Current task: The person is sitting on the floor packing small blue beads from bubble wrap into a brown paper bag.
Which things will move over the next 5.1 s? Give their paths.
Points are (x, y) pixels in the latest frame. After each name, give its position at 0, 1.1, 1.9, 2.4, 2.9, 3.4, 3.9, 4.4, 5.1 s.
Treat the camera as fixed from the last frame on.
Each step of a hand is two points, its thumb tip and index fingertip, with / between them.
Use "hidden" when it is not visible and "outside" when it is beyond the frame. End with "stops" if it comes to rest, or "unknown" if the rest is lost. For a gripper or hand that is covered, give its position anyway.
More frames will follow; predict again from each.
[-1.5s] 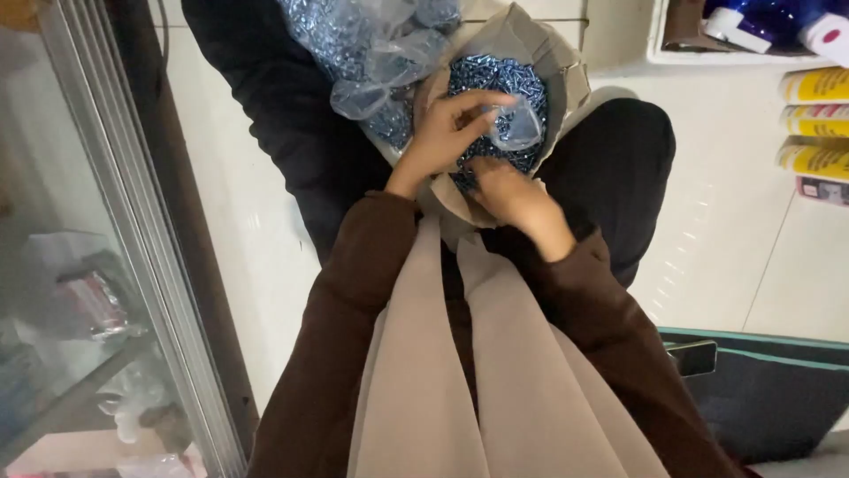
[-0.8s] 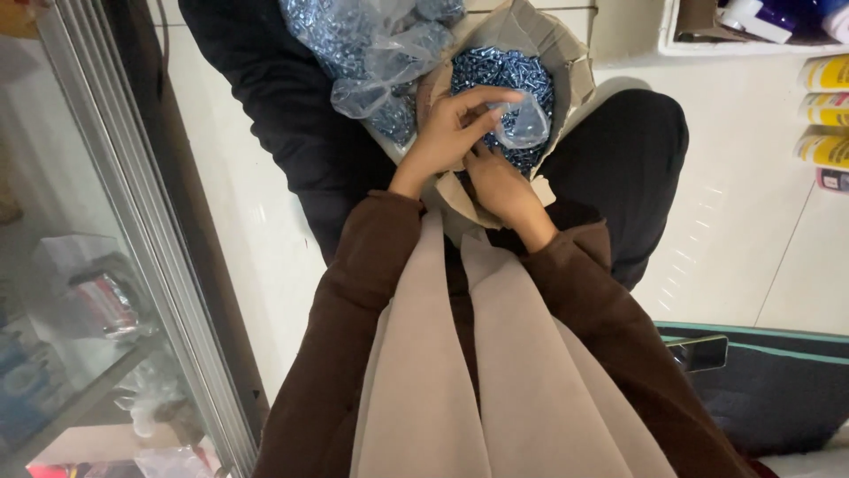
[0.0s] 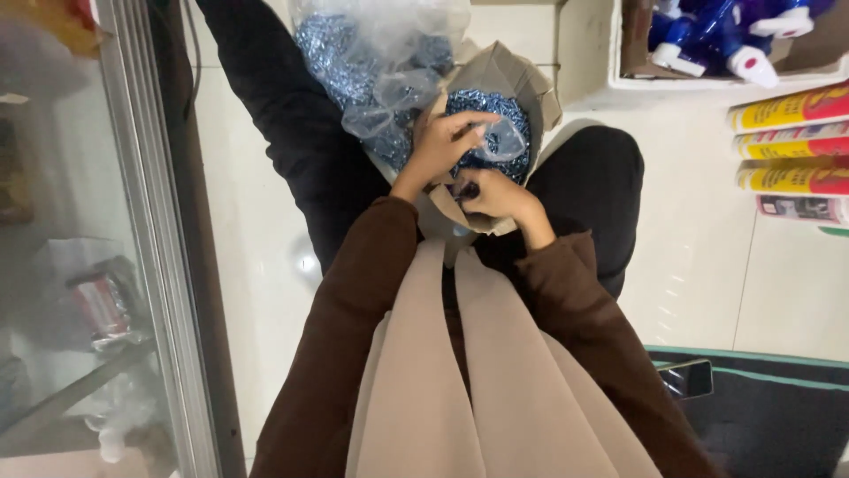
handful of blue beads: (470, 191) (526, 163) hidden hidden (532, 163) hidden hidden hidden hidden
right hand: (460, 204)/(457, 188) (529, 160)/(518, 149) (515, 147)/(515, 113) (529, 138)/(511, 116) (542, 152)/(534, 129) (522, 134)/(510, 119) (525, 134)/(521, 115) (547, 156)/(535, 118) (543, 134)/(534, 106)

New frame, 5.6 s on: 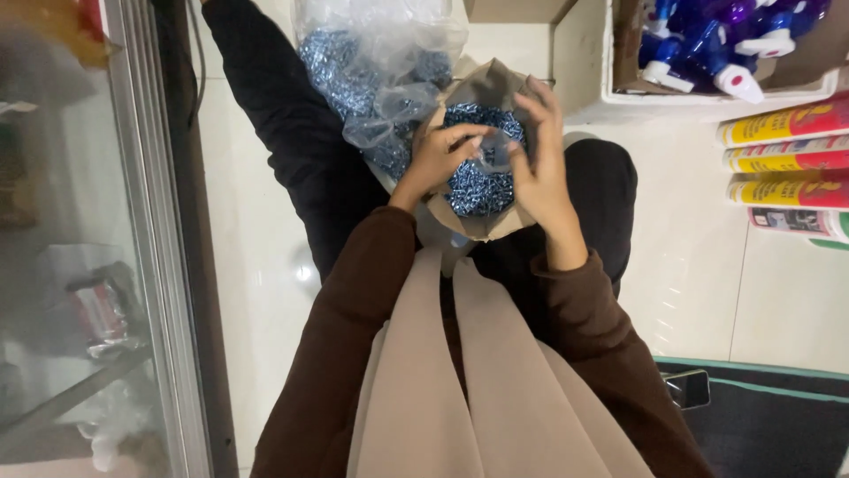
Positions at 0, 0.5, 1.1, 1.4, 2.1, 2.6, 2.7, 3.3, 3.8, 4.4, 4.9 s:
handful of blue beads: hidden hidden hidden hidden (494, 190) (515, 186) (521, 182) hidden hidden hidden (543, 163)
right hand: (513, 138)/(514, 98) (455, 186)/(449, 168) (450, 176)/(451, 160) (450, 178)/(453, 164) (488, 188)/(481, 180) (518, 167)/(499, 164) (525, 160)/(505, 157) (515, 132)/(509, 146) (523, 127)/(518, 149) (520, 130)/(497, 140) (539, 125)/(518, 129)

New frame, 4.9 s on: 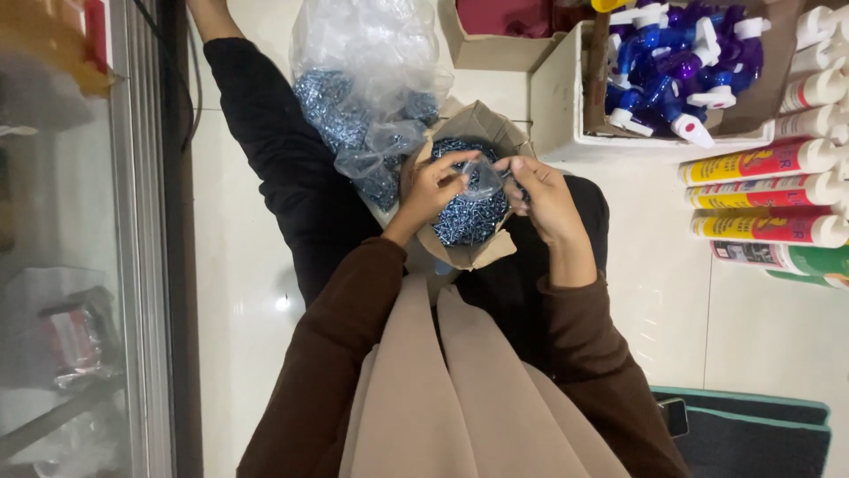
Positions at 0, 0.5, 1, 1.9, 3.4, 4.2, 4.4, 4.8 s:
right hand: (517, 161)/(499, 164) (505, 166)/(499, 168) (500, 168)/(491, 145) (491, 168)/(479, 153) (500, 161)/(498, 159) (515, 169)/(501, 166) (509, 172)/(497, 164) (524, 165)/(516, 158)

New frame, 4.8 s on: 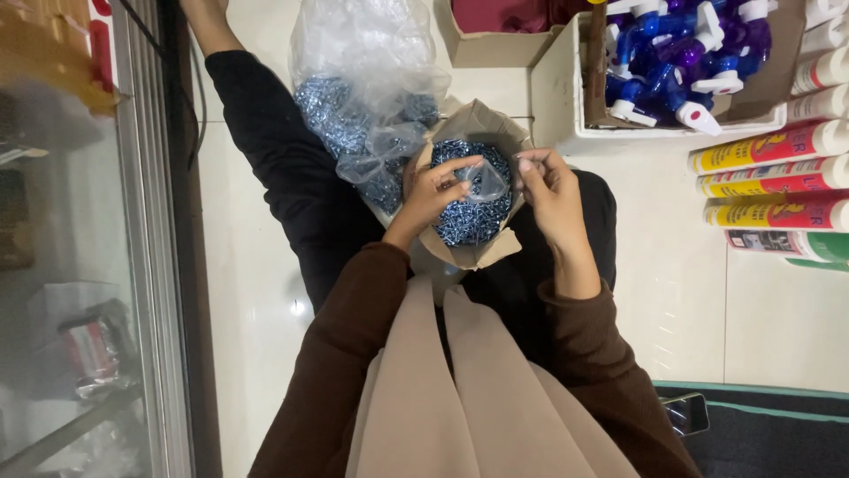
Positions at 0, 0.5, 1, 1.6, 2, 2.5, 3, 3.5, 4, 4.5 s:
handful of blue beads: hidden (523, 189) (508, 197) hidden hidden hidden hidden hidden hidden hidden
right hand: (524, 163)/(517, 156) (528, 188)/(522, 158) (505, 175)/(495, 148) (508, 183)/(493, 142) (522, 180)/(504, 143) (505, 168)/(491, 133) (452, 240)/(445, 213) (446, 231)/(444, 212) (448, 230)/(445, 214) (465, 216)/(457, 210)

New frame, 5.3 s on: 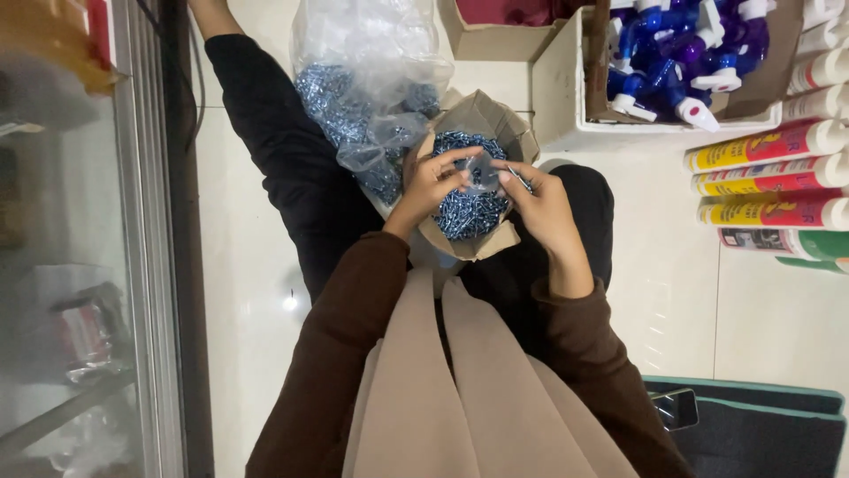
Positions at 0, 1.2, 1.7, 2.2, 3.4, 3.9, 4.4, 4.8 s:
handful of blue beads: (520, 182) hidden (522, 165) hidden hidden hidden (510, 163) (529, 158)
right hand: (502, 175)/(494, 164) (513, 166)/(518, 167) (514, 166)/(509, 153) (511, 161)/(504, 152) (511, 166)/(504, 153) (503, 173)/(501, 157) (512, 161)/(510, 139) (516, 159)/(511, 137)

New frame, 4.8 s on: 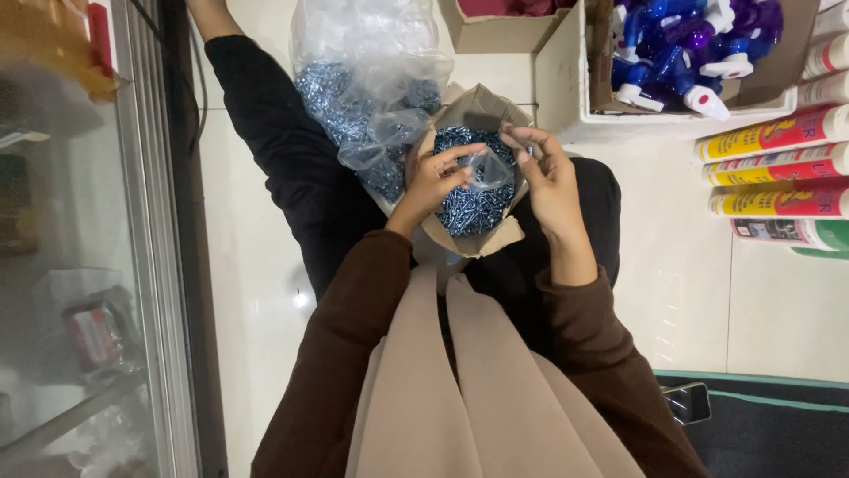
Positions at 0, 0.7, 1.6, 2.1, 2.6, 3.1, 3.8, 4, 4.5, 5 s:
small clear plastic bag: (490, 169) (487, 167) (489, 159) (491, 151) (492, 158) (491, 162) stops
handful of blue beads: hidden hidden hidden hidden hidden (488, 211) (507, 176) (514, 162) (524, 148) (533, 133)
left hand: (473, 168)/(484, 141) (474, 167)/(482, 141) (474, 161)/(482, 134) (480, 151)/(492, 129) (483, 158)/(492, 136) (479, 161)/(489, 133) stops
right hand: (519, 153)/(515, 130) (506, 161)/(497, 126) (462, 228)/(455, 211) (455, 225)/(453, 216) (456, 213)/(455, 218) (489, 213)/(486, 207) (510, 163)/(500, 151) (520, 153)/(509, 152) (516, 146)/(503, 149) (559, 103)/(535, 105)

